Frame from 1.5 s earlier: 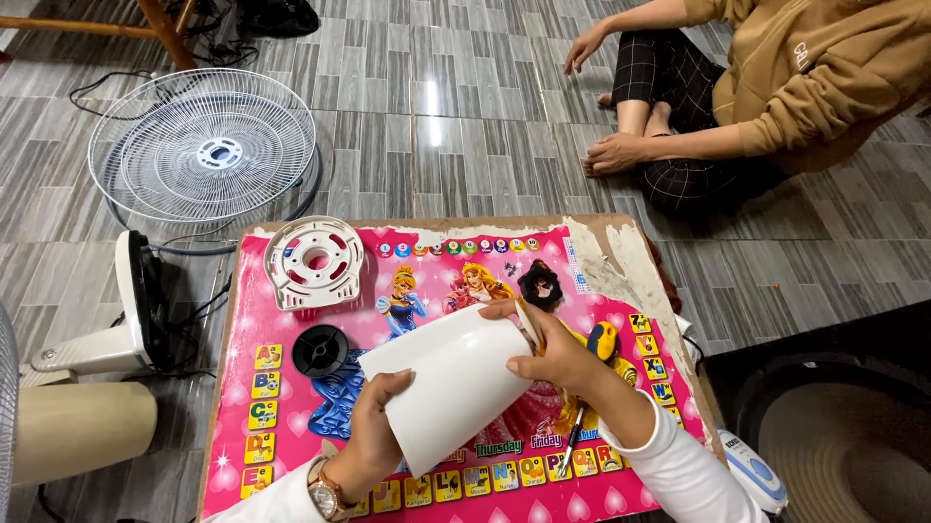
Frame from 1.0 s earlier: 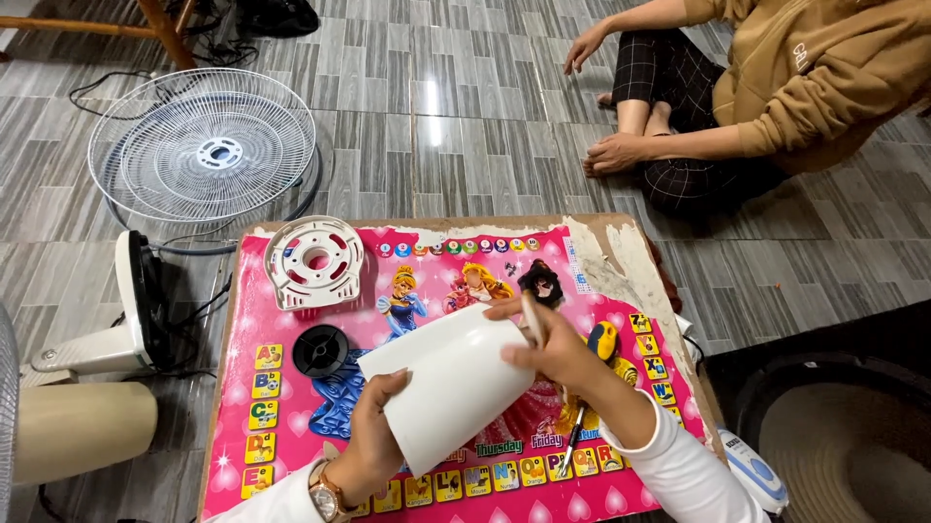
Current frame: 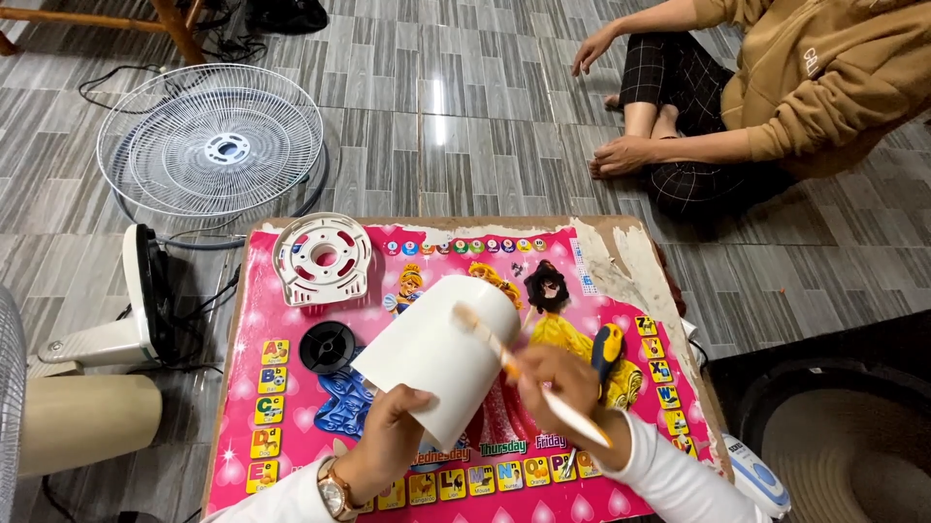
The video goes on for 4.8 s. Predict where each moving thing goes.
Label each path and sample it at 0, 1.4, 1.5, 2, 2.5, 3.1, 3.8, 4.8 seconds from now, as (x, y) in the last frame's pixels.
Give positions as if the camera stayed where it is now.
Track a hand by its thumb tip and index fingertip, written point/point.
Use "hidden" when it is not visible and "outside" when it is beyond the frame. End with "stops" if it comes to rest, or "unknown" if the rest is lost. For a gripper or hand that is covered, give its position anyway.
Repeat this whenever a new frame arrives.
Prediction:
white plastic fan motor cover: (441, 356) (452, 362) (452, 362) (450, 361) (458, 368) (447, 358) (425, 352) (427, 359)
orange and white toothbrush: (527, 376) (509, 404) (492, 451) (497, 441) (497, 449) (539, 340) (509, 409) (495, 450)
left hand: (421, 398)/(436, 400) (384, 375)/(446, 353) (379, 380)/(446, 354) (389, 364)/(442, 345) (389, 386)/(447, 358) (409, 365)/(441, 350) (379, 360)/(436, 340) (354, 365)/(422, 341)
right hand: (520, 377)/(526, 381) (502, 408)/(513, 416) (485, 437)/(497, 445) (497, 433)/(505, 440) (498, 452)/(505, 452) (535, 343)/(536, 340) (506, 419)/(510, 419) (493, 445)/(490, 445)

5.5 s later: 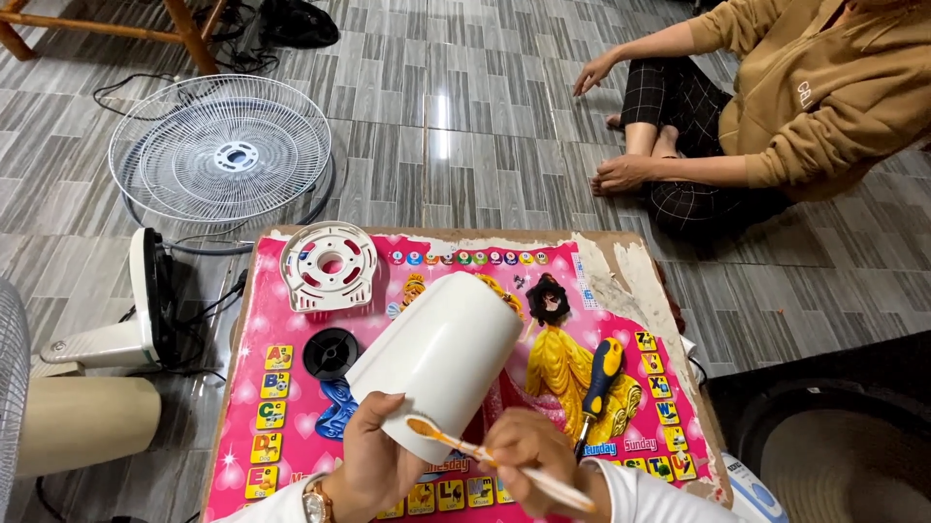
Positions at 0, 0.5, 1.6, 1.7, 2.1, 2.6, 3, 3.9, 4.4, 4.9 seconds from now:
orange and white toothbrush: (495, 461) (558, 411) (530, 321) (529, 320) (528, 319) (525, 322) (527, 321) (527, 316) stops
left hand: (396, 398)/(438, 369) (412, 419)/(449, 378) (429, 433)/(429, 429) (427, 431)/(431, 424) (421, 426)/(434, 412) (424, 426)/(434, 414) (429, 427)/(430, 429) (432, 424)/(433, 425) (421, 410)/(429, 404) (428, 409)/(436, 399)
right hand: (499, 464)/(493, 455) (555, 405)/(530, 405) (530, 396)/(514, 329) (526, 397)/(512, 330) (520, 393)/(511, 332) (516, 394)/(510, 332) (520, 390)/(513, 331) (535, 393)/(514, 323) (508, 381)/(507, 322) (515, 344)/(507, 311)

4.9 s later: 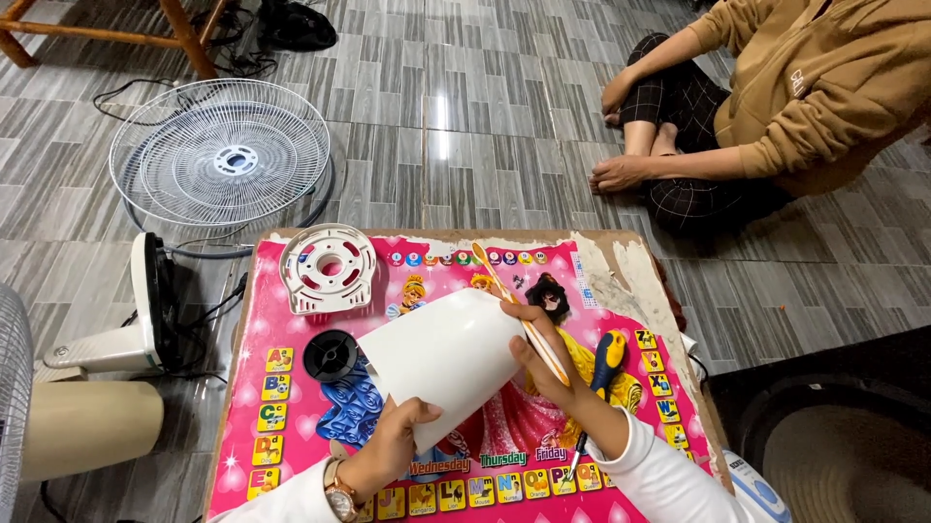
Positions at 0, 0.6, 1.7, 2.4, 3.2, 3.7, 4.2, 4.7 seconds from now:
white plastic fan motor cover: (442, 363) (430, 354) (436, 379) (429, 370) (427, 365) (430, 364) (428, 363) (445, 382)
orange and white toothbrush: (518, 312) (550, 380) (523, 389) (500, 406) (526, 388) (511, 408) (504, 420) (528, 368)
left hand: (427, 408)/(435, 399) (420, 432)/(441, 410) (413, 415)/(447, 409) (378, 375)/(431, 356) (374, 373)/(425, 350) (376, 370)/(429, 350) (378, 370)/(434, 350) (457, 441)/(461, 406)
right hand: (512, 342)/(504, 310) (546, 393)/(531, 363) (518, 401)/(505, 385) (496, 413)/(481, 402) (529, 392)/(506, 395) (517, 413)/(497, 410) (507, 425)/(486, 417) (524, 375)/(510, 357)

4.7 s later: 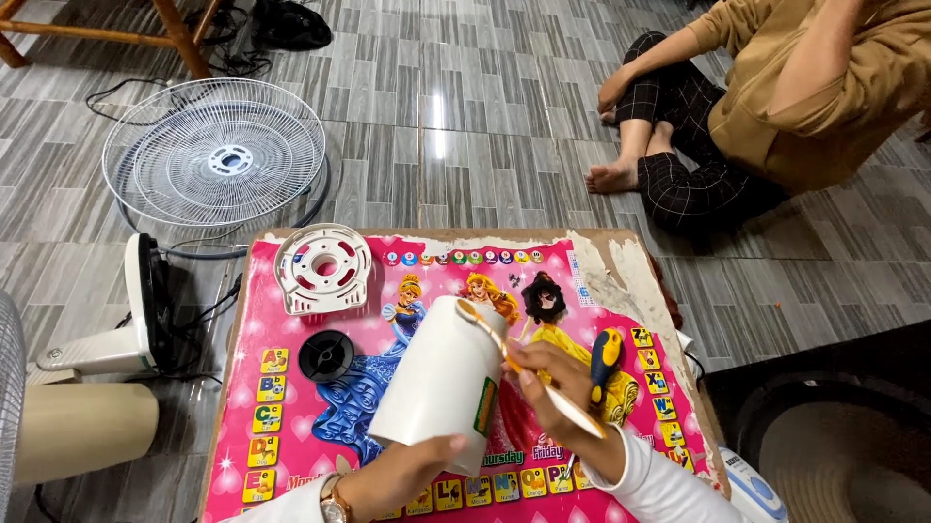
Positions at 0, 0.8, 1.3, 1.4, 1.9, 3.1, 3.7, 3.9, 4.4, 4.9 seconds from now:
white plastic fan motor cover: (442, 382) (451, 379) (447, 379) (447, 379) (446, 368) (435, 376) (436, 372) (438, 373) (435, 364) (428, 367)
orange and white toothbrush: (525, 368) (548, 329) (535, 324) (525, 337) (514, 361) (531, 400) (521, 427) (528, 396) (485, 454) (494, 451)
left hand: (454, 442)/(459, 406) (471, 457)/(468, 419) (475, 458)/(465, 416) (477, 458)/(470, 418) (473, 441)/(468, 404) (400, 381)/(433, 378) (402, 382)/(432, 376) (402, 380)/(432, 375) (383, 361)/(430, 349) (357, 362)/(407, 349)
right hand: (521, 375)/(507, 357) (539, 328)/(525, 319) (516, 333)/(503, 327) (509, 334)/(496, 324) (494, 371)/(487, 373) (519, 401)/(517, 396) (519, 424)/(507, 424) (515, 402)/(507, 399) (482, 461)/(473, 453) (486, 482)/(500, 484)

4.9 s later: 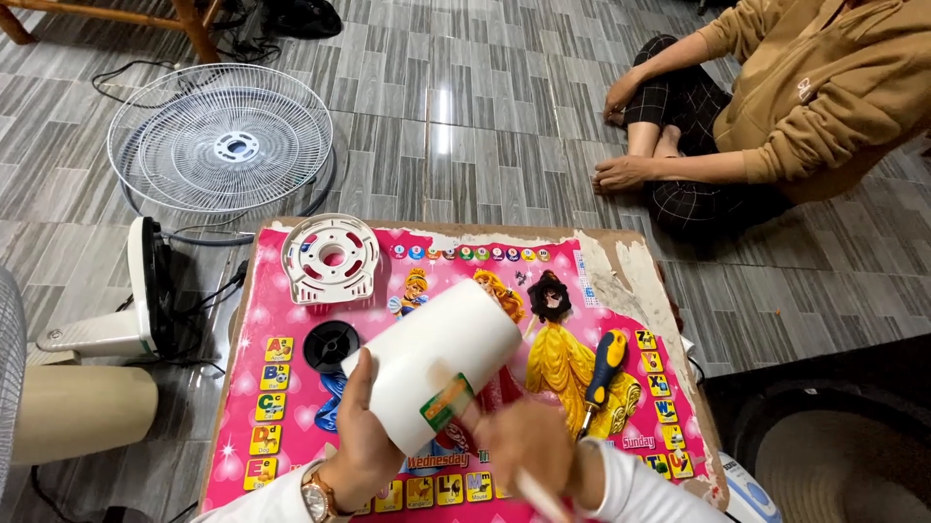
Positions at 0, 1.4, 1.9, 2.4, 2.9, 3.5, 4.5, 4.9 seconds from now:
white plastic fan motor cover: (433, 362) (454, 373) (466, 396) (470, 402) (477, 432) (476, 435) (474, 444) (475, 445)
orange and white toothbrush: (498, 447) (509, 435) (529, 465) (566, 399) (578, 361) (565, 342) (580, 395) (581, 393)
left hand: (363, 355)/(412, 343) (378, 370)/(424, 360) (396, 365)/(442, 364) (461, 481)/(491, 435) (437, 413)/(482, 403) (453, 497)/(485, 440) outside/(498, 444) outside/(502, 451)
right hand: (490, 477)/(503, 480) (497, 444)/(495, 435) (520, 471)/(509, 464) (626, 398)/(541, 365) (509, 366)/(525, 362) (506, 352)/(532, 355) (507, 389)/(531, 400) (514, 383)/(536, 395)

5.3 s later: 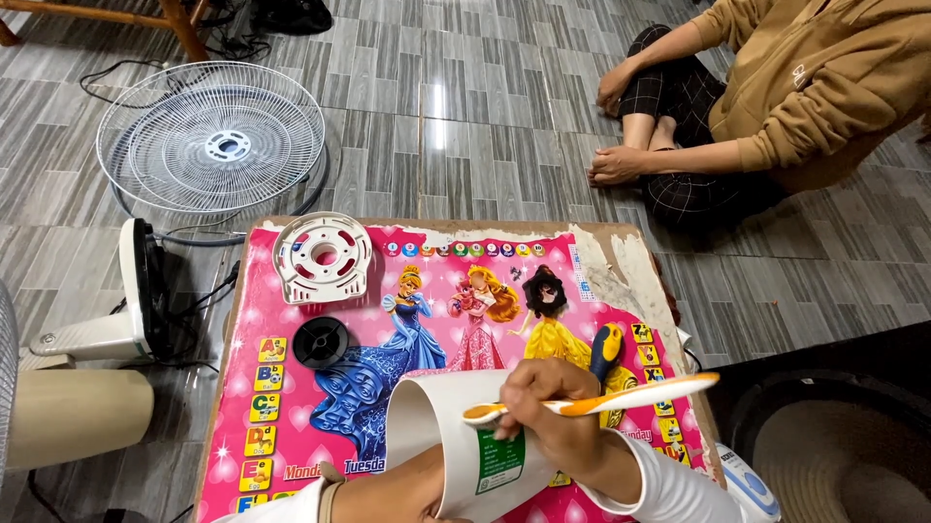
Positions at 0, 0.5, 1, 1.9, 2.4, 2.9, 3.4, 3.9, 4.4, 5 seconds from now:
white plastic fan motor cover: (471, 442) (471, 441) (471, 440) (472, 439) (472, 436) (476, 440) (481, 445) (482, 445) (480, 437) (434, 372)
orange and white toothbrush: (585, 405) (586, 403) (575, 379) (570, 409) (579, 361) (530, 349) (526, 362) (520, 384) (544, 373) (541, 331)
left hand: outside/(496, 449) outside/(493, 445) (447, 522)/(492, 455) (442, 518)/(495, 443) (441, 517)/(496, 450) outside/(495, 452) (441, 516)/(491, 451) (443, 512)/(483, 453) (444, 508)/(486, 438) (409, 418)/(445, 390)
right hand: (513, 394)/(535, 402) (512, 393)/(535, 402) (517, 378)/(535, 379) (500, 439)/(537, 431) (533, 354)/(529, 346) (531, 326)/(527, 345) (503, 348)/(531, 362) (492, 370)/(520, 382) (526, 351)/(542, 368) (511, 323)/(523, 328)

